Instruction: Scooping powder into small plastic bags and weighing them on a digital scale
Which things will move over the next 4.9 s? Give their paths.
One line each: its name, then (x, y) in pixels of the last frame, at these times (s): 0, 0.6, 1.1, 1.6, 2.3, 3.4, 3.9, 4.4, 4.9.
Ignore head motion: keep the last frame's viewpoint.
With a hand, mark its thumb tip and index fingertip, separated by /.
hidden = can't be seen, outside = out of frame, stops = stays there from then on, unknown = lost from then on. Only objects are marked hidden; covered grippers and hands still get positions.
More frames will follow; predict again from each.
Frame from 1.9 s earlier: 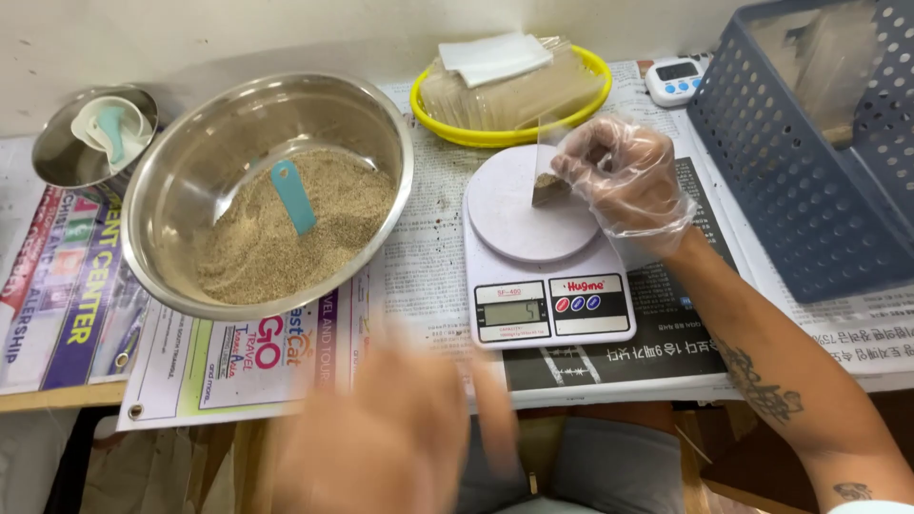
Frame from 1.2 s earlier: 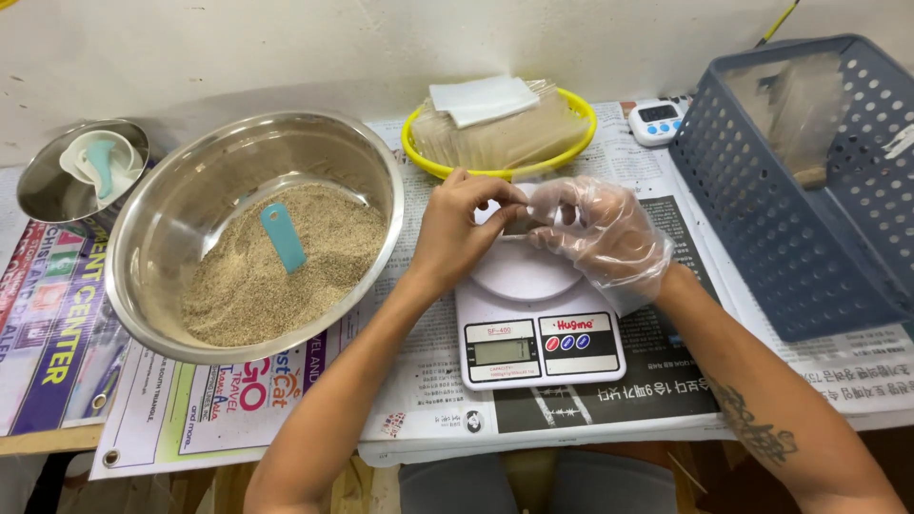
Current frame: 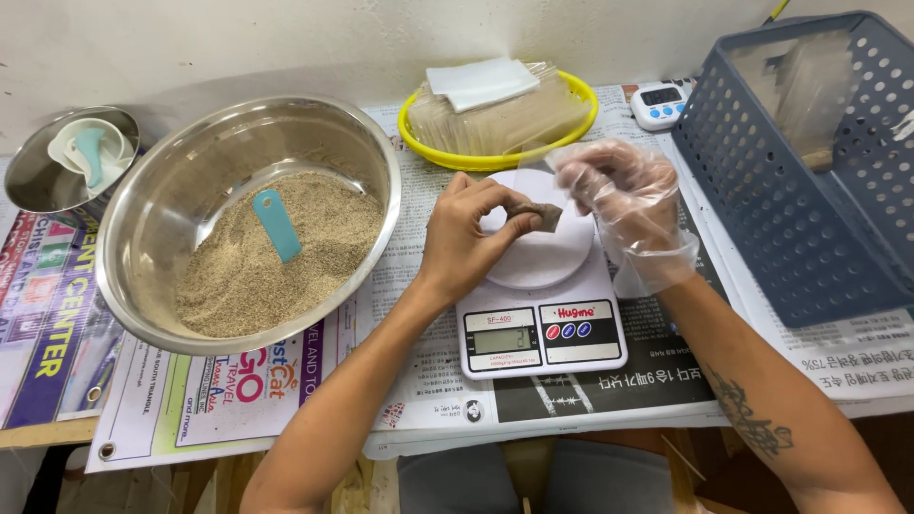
small clear plastic bag of powder: (538, 200) (537, 195) (532, 181) (524, 197) (531, 198) (535, 176) (535, 169) (541, 180) (534, 196)
left hand: (544, 220)/(532, 213) (542, 214)/(530, 205) (537, 202)/(525, 196) (520, 186)/(514, 192) (535, 210)/(523, 192) (532, 203)/(516, 195) (532, 198)/(515, 202) (541, 206)/(523, 204) (534, 216)/(518, 187)
right hand: (552, 173)/(554, 175) (555, 172)/(562, 172) (540, 194)/(544, 188) (514, 218)/(516, 204) (527, 186)/(539, 185) (539, 197)/(540, 186) (561, 177)/(567, 170) (536, 192)/(546, 173) (531, 203)/(540, 179)

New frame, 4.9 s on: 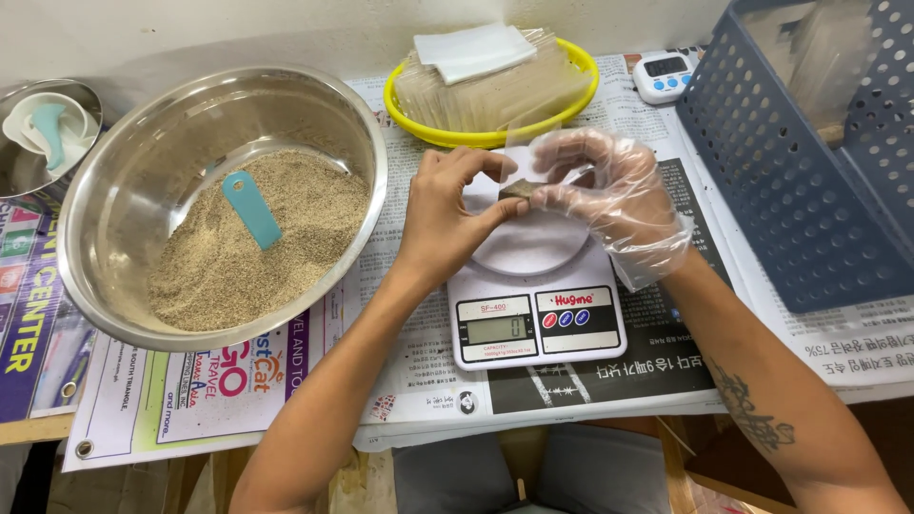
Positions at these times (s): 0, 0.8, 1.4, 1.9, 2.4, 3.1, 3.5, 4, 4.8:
small clear plastic bag of powder: (528, 177) (524, 207) (523, 213) (523, 213) (523, 213) (523, 213) (523, 213) (521, 182) (470, 143)
left hand: (529, 199)/(511, 168) (504, 195)/(499, 201) (500, 187)/(483, 190) (431, 130)/(437, 123) (414, 131)/(444, 112) (484, 156)/(467, 143) (508, 187)/(473, 216) (511, 170)/(509, 170) (467, 188)/(459, 172)
right hand: (525, 185)/(534, 158) (540, 185)/(541, 156) (551, 173)/(546, 157) (610, 101)/(589, 107) (668, 102)/(585, 104) (595, 122)/(584, 131) (556, 160)/(576, 188) (522, 184)/(529, 166) (488, 151)/(493, 134)

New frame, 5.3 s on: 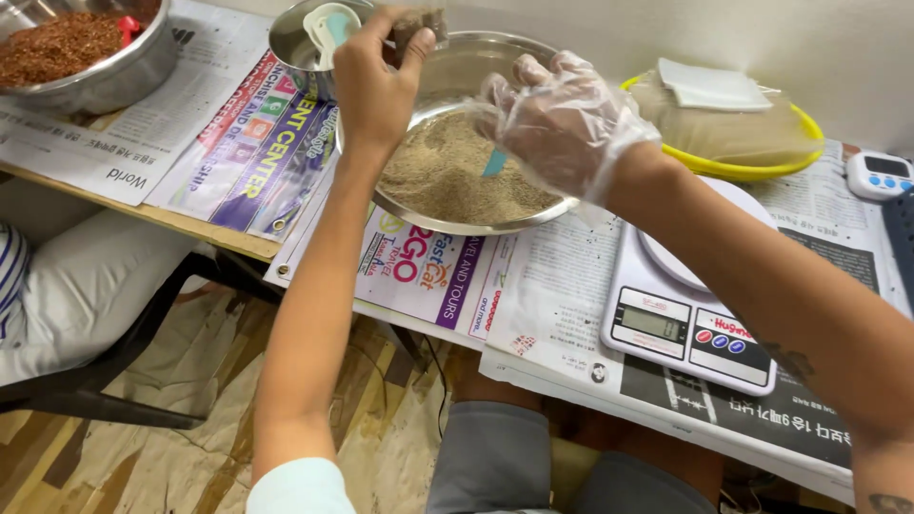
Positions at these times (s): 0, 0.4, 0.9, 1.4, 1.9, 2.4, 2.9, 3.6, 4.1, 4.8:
small clear plastic bag of powder: (418, 23) (459, 66) (445, 59) (450, 70) (463, 72) (484, 79) (489, 85) (486, 112) (488, 108) (450, 77)
teal plastic measuring scoop: (498, 157) (514, 151) (547, 143) (584, 147) (590, 140) (574, 42) (505, 86) (511, 106) (523, 103) (594, 34)
left hand: (431, 35)/(426, 22) (461, 90)/(458, 72) (451, 77)/(449, 66) (455, 87)/(451, 67) (465, 103)/(460, 78) (467, 116)/(473, 93) (457, 108)/(487, 76) (455, 101)/(472, 100) (452, 98)/(469, 99) (411, 84)/(428, 80)
right hand: (520, 129)/(478, 108) (580, 128)/(548, 116) (612, 131)/(586, 128) (629, 146)/(626, 141) (637, 134)/(624, 145) (644, 26)/(637, 22) (573, 68)/(546, 55) (545, 91)/(571, 100) (565, 84)/(554, 91) (637, 35)/(642, 43)

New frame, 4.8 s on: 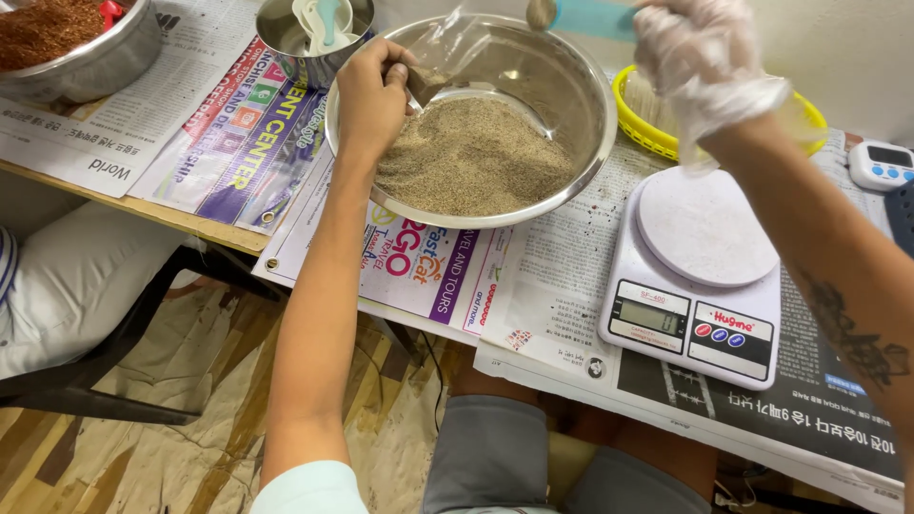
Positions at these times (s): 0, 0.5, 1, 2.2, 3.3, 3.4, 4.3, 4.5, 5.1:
small clear plastic bag of powder: (440, 63) (459, 77) (479, 103) (433, 68) (792, 175) (752, 208) (745, 186) (771, 190) (755, 178)
teal plastic measuring scoop: (588, 17) (566, 29) (514, 84) (505, 157) (526, 165) stops
left hand: (400, 70)/(417, 66) (419, 78)/(435, 74) (447, 86)/(458, 86) (405, 66)/(412, 66) (754, 184)/(757, 175) (729, 211)/(740, 185) (737, 192)/(744, 166) (747, 206)/(747, 166) (743, 209)/(740, 154)
right hand: (633, 17)/(638, 26) (631, 18)/(613, 25) (565, 64)/(555, 76) (532, 147)/(533, 120) (812, 175)/(821, 166) (781, 210)/(794, 183) (741, 193)/(746, 177) (753, 204)/(755, 199) (758, 204)/(765, 200)

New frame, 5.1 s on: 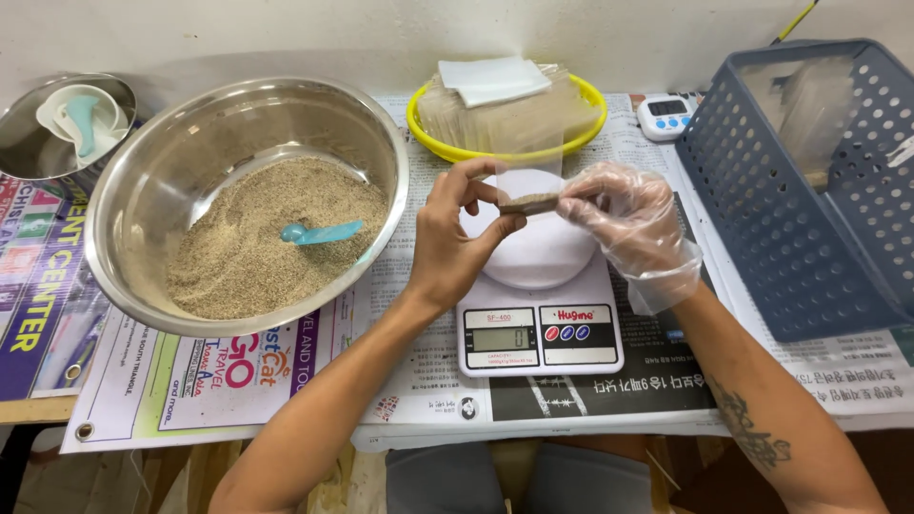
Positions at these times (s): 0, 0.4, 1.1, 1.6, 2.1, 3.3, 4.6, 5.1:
small clear plastic bag of powder: (531, 186) (526, 185) (541, 190) (537, 184) (534, 187) (538, 191) (534, 193) (533, 224)
left hand: (532, 218)/(507, 170) (525, 218)/(501, 182) (539, 233)/(518, 198) (530, 219)/(517, 219) (530, 215)/(515, 224) (525, 208)/(522, 216) (526, 213)/(519, 220) (517, 218)/(510, 220)
right hand: (543, 208)/(550, 201) (548, 203)/(548, 210) (527, 216)/(532, 207) (530, 213)/(529, 206) (533, 223)/(536, 220) (541, 222)/(546, 223) (550, 212)/(552, 200) (547, 211)/(550, 189)

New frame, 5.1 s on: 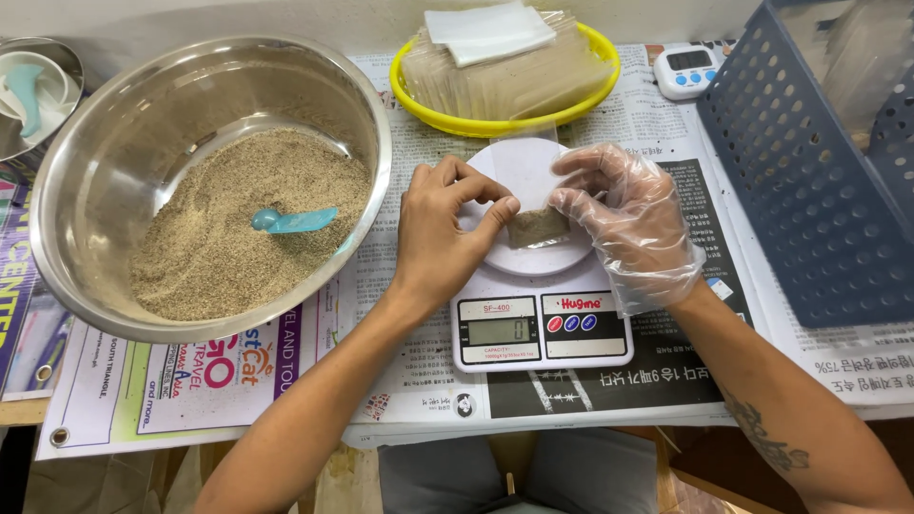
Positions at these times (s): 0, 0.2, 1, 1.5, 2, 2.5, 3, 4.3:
left hand: (517, 199)/(510, 201) (514, 197)/(504, 201) (512, 211)/(500, 192) (509, 187)/(488, 158) (497, 179)/(489, 158) (498, 182)/(489, 161) (512, 194)/(489, 166) (503, 183)/(472, 144)
right hand: (552, 190)/(555, 164) (554, 192)/(565, 166) (555, 202)/(558, 195) (563, 173)/(570, 162) (578, 171)/(572, 164) (579, 175)/(572, 172) (573, 175)/(567, 175) (568, 182)/(568, 176)

